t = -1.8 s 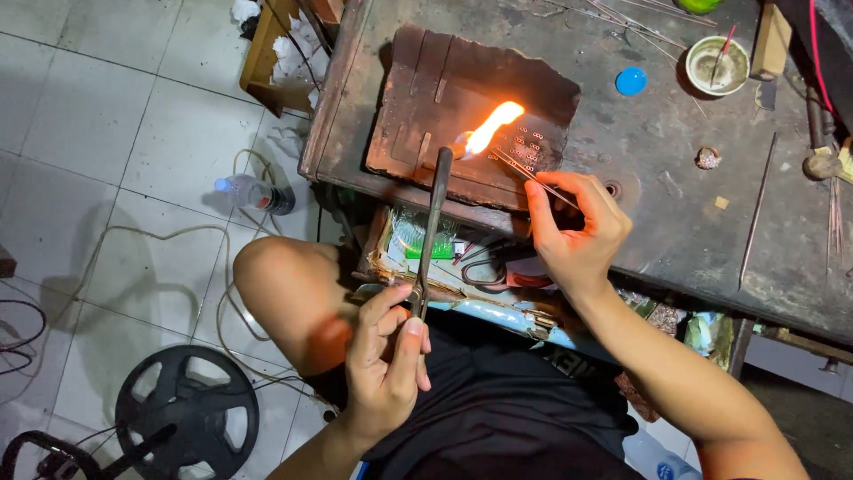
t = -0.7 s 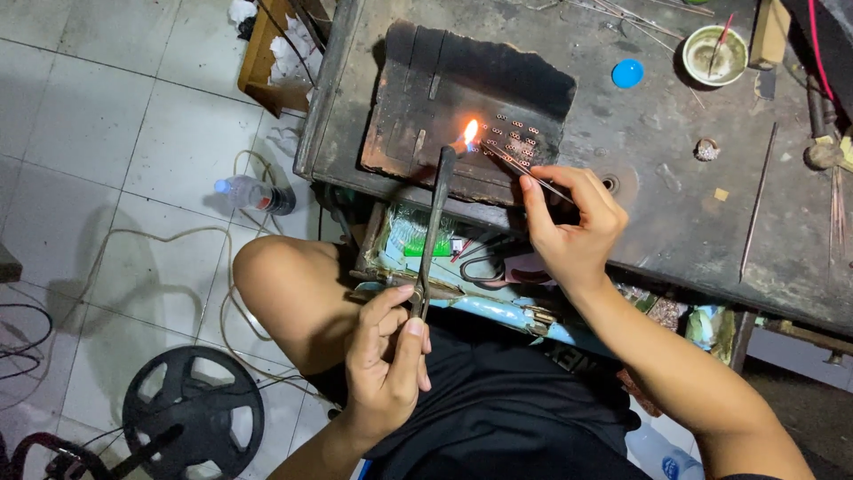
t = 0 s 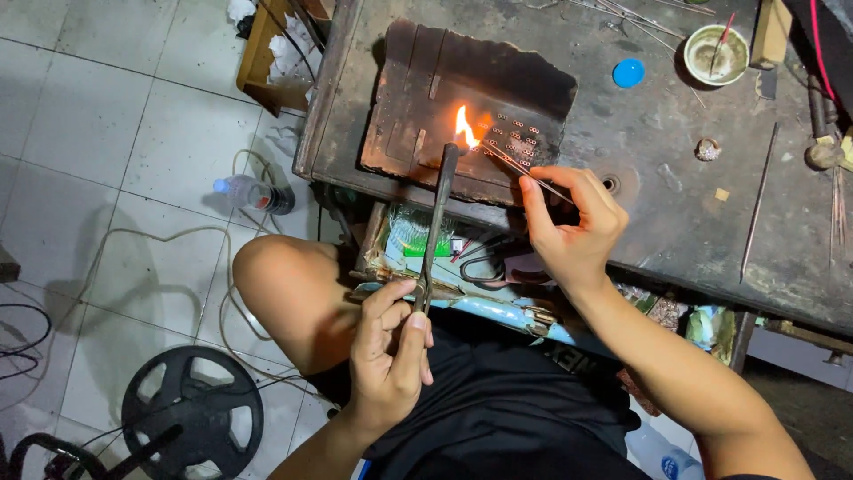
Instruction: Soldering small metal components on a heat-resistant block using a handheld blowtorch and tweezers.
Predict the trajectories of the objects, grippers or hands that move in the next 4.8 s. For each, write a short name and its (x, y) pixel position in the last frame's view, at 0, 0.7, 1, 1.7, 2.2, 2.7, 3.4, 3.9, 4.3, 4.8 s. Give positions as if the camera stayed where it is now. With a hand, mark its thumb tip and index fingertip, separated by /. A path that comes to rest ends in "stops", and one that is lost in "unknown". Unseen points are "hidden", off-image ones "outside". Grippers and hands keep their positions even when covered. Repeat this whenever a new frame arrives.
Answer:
handheld metal blowtorch: (433, 236) (430, 232) (437, 237) (443, 256) (438, 262) (436, 261) (441, 258) stops
metal tweezers: (528, 173) (528, 174) (538, 174) (572, 178) (587, 174) (573, 171) (573, 185) (570, 188) (563, 190) (557, 192)
left hand: (416, 319)/(414, 286) (414, 319)/(412, 285) (420, 325)/(415, 291) (427, 344)/(422, 308) (432, 357)/(418, 322) (428, 347)/(418, 311) stops
right hand: (530, 175)/(534, 178) (530, 175)/(534, 176) (537, 174)/(541, 175) (576, 183)/(581, 183) (596, 185)/(604, 185) (587, 186)/(594, 177) (583, 193)/(587, 194) (581, 194)/(585, 197) (570, 193)/(576, 199) (563, 194)/(568, 201)

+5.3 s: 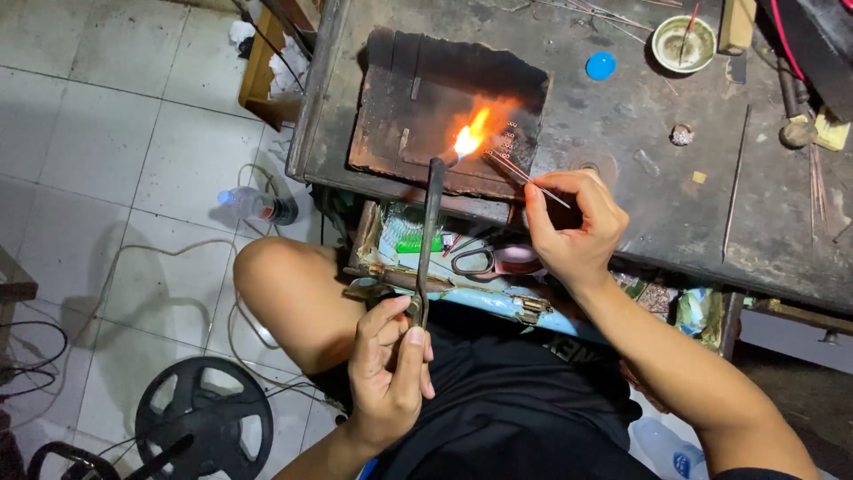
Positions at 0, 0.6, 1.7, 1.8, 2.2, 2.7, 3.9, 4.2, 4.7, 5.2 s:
handheld metal blowtorch: (425, 249) (426, 247) (428, 246) (430, 246) (430, 244) (428, 242) (430, 237) (430, 227) stops
left hand: (415, 335)/(407, 301) (414, 332)/(408, 298) (417, 332)/(409, 297) (417, 331)/(412, 296) (417, 329)/(410, 295) (416, 326)/(413, 293) (418, 319)/(414, 288) (417, 312)/(413, 280) stops

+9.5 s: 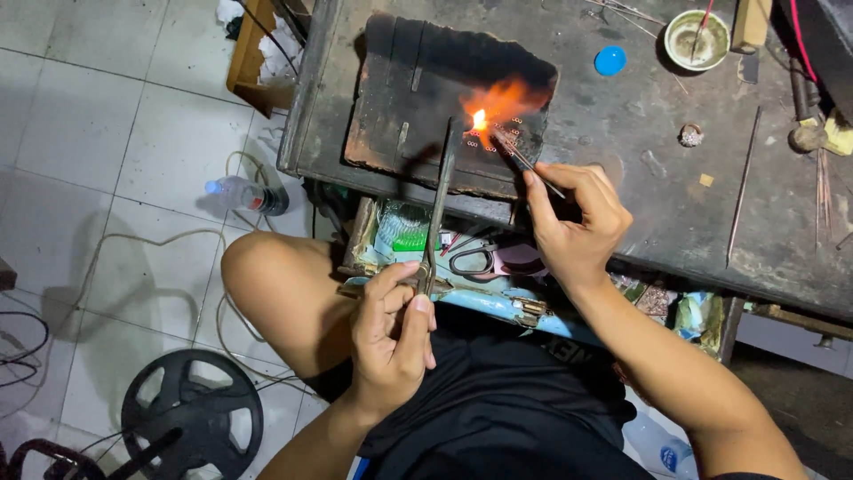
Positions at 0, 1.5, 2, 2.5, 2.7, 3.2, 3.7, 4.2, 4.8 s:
handheld metal blowtorch: (436, 216) (437, 217) (435, 213) (437, 214) (437, 213) (441, 200) stops
metal tweezers: (526, 165) (525, 163) (529, 165) (531, 166) (545, 159) (540, 151) (532, 153) stops
left hand: (418, 300)/(418, 267) (417, 302)/(418, 267) (417, 299)/(416, 264) (418, 300)/(418, 267) (418, 300)/(419, 265) (421, 286)/(422, 251) stops
right hand: (532, 171)/(540, 175) (532, 171)/(540, 175) (532, 171)/(539, 172) (536, 172)/(541, 176) (549, 166)/(555, 172) (545, 158)/(549, 160) (534, 160)/(540, 164) stops

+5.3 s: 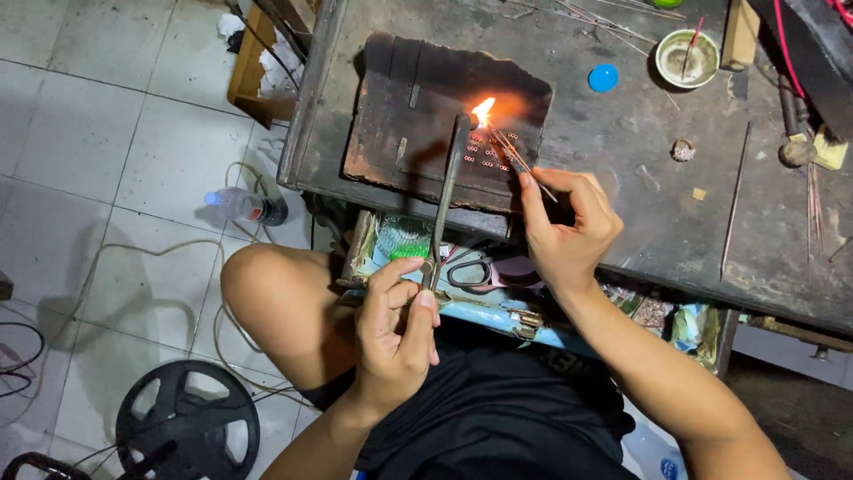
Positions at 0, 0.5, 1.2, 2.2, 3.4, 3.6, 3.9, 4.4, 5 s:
handheld metal blowtorch: (443, 213) (441, 213) (441, 212) (440, 214) (435, 260) (442, 264) (444, 267) (446, 267) (442, 262)
metal tweezers: (525, 167) (524, 166) (524, 165) (526, 168) (582, 213) (566, 210) (559, 211) (548, 218) (532, 208)
left hand: (422, 296)/(423, 262) (421, 295)/(424, 261) (422, 294)/(424, 260) (422, 295)/(423, 261) (429, 346)/(418, 313) stops
right hand: (530, 174)/(536, 177) (529, 175)/(535, 178) (527, 175)/(534, 178) (529, 175)/(535, 178) (583, 223)/(591, 226) (574, 224)/(585, 223) (569, 228)/(576, 226) (555, 228)/(560, 236) (542, 230)/(553, 243)

